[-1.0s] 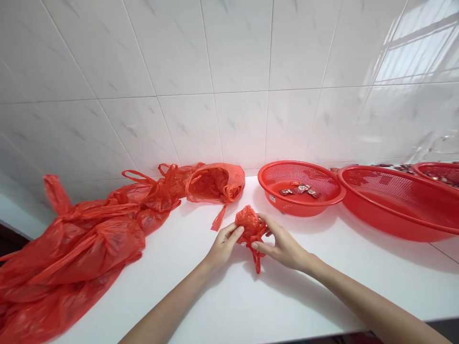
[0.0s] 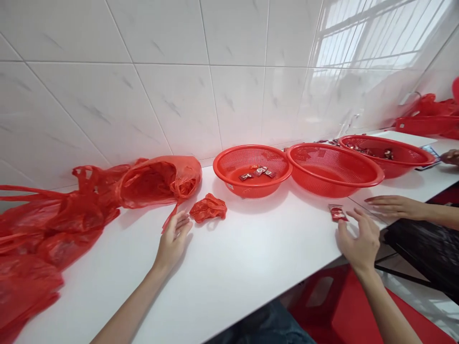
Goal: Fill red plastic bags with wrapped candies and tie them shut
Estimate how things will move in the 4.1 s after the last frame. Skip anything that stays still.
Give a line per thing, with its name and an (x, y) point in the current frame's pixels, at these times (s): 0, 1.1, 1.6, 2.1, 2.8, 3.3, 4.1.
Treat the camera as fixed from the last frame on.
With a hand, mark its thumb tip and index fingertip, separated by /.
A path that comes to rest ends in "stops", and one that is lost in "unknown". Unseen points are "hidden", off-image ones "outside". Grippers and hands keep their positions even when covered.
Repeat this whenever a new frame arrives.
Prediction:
red and white wrapped candy: (338, 213) (238, 211) (230, 223) (228, 223) stops
left hand: (192, 221)/(186, 214) (219, 226)/(223, 218) (235, 228)/(236, 219) (226, 221)/(231, 230) (221, 219)/(231, 229) (222, 220)/(232, 232) (228, 224)/(228, 236)
right hand: (341, 218)/(344, 210) (243, 211)/(232, 206) (232, 221)/(230, 217) (231, 220)/(235, 225) (233, 218)/(237, 224) (234, 219)/(236, 225) (228, 229)/(232, 227)

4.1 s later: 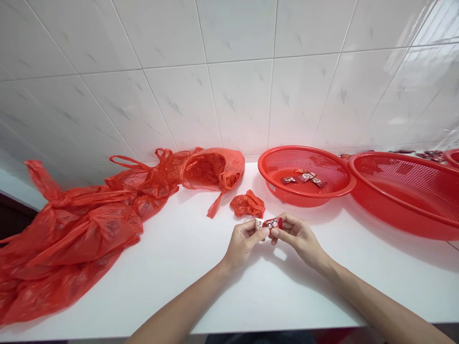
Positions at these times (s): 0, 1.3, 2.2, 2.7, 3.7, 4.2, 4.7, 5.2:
small red plastic bag: (247, 204) (247, 204) (247, 204) (247, 204) (251, 207) (251, 201) (247, 213) (249, 229)
red and white wrapped candy: (269, 226) (283, 239) hidden hidden hidden hidden hidden hidden
left hand: (270, 227)/(267, 238) (260, 220)/(258, 224) (260, 221)/(257, 224) (258, 221)/(258, 221) (245, 215)/(249, 207) (227, 206)/(228, 207) (225, 197)/(229, 203) (233, 205)/(243, 211)
right hand: (271, 232)/(274, 231) (289, 246)/(288, 245) (366, 162)/(359, 161) (307, 188)/(304, 188) (266, 229)/(257, 205) (279, 205)/(277, 196) (278, 212)/(279, 196) (278, 214)/(280, 221)

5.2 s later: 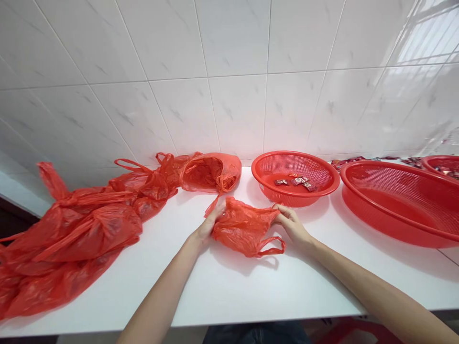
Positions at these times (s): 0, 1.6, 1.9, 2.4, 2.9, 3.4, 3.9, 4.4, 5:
small red plastic bag: (244, 227) (263, 210) (251, 212) (242, 221) (246, 217) (247, 219) (246, 218) (250, 222) (250, 223)
left hand: (229, 205)/(238, 211) (229, 209)/(231, 208) (261, 239)/(268, 238) (231, 221)/(236, 219) (241, 228)/(244, 232) (232, 234)/(235, 233) (229, 211)/(226, 225) (229, 226)/(234, 223) (235, 223)/(236, 230)
right hand: (270, 213)/(272, 220) (270, 213)/(287, 230) (263, 225)/(276, 242) (266, 245)/(286, 251) (251, 254)/(244, 251) (263, 222)/(266, 213) (268, 222)/(271, 235) (277, 226)/(272, 230) (268, 233)/(271, 237)

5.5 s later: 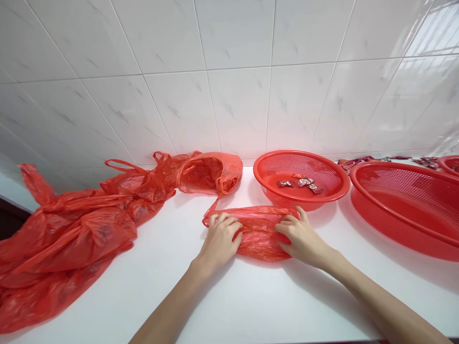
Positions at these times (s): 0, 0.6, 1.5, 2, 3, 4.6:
small red plastic bag: (257, 232) (255, 239) (258, 234) (259, 235) (257, 230) (244, 224)
left hand: (238, 231)/(244, 233) (241, 254)/(241, 227) (236, 241)/(246, 232) (230, 237)/(247, 234) (242, 241)/(255, 237) unknown
right hand: (284, 239)/(282, 242) (281, 249)/(283, 239) (281, 242)/(282, 240) (275, 251)/(274, 236) (270, 255)/(268, 236) (277, 215)/(278, 214)

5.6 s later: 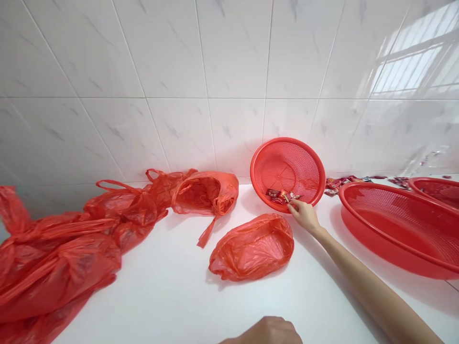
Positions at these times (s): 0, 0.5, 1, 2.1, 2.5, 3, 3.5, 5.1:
round red plastic colander: (288, 175) (289, 177) (289, 187) (297, 196) (297, 196) (297, 196) (297, 196) hidden
handful of wrapped candies: (283, 197) (278, 198) hidden hidden hidden (295, 204) (299, 189) (256, 259)
right hand: (289, 205)/(286, 207) (268, 196)/(284, 188) (284, 208)/(286, 205) unknown

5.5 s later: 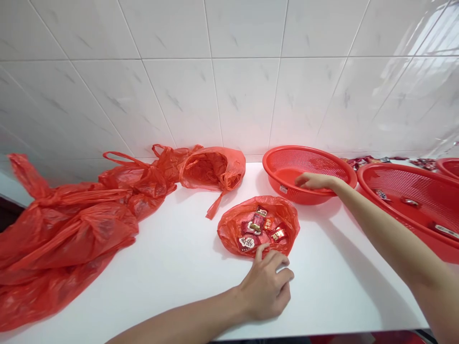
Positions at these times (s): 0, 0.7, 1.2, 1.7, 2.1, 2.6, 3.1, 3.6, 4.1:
small red plastic bag: (258, 226) (258, 226) (258, 226) (258, 226) (258, 226) (260, 221) (274, 210) (266, 268) (264, 242)
small red candy with gold lettering: hidden hidden (296, 266) (291, 250) hidden hidden hidden hidden hidden
left hand: (287, 283)/(290, 283) (287, 285)/(289, 286) (288, 282)/(294, 283) (288, 281)/(293, 284) (266, 255)/(273, 250) (213, 207)/(218, 190) (197, 145)/(201, 132) (275, 165)/(275, 142) (252, 140)/(259, 136)
right hand: (297, 192)/(300, 190) (273, 194)/(272, 196) (296, 236)/(303, 237) (291, 243)/(302, 251) (282, 231)/(279, 222) (298, 211)/(298, 218) (358, 134)/(358, 147) (295, 164)/(303, 165) (263, 209)/(257, 177)

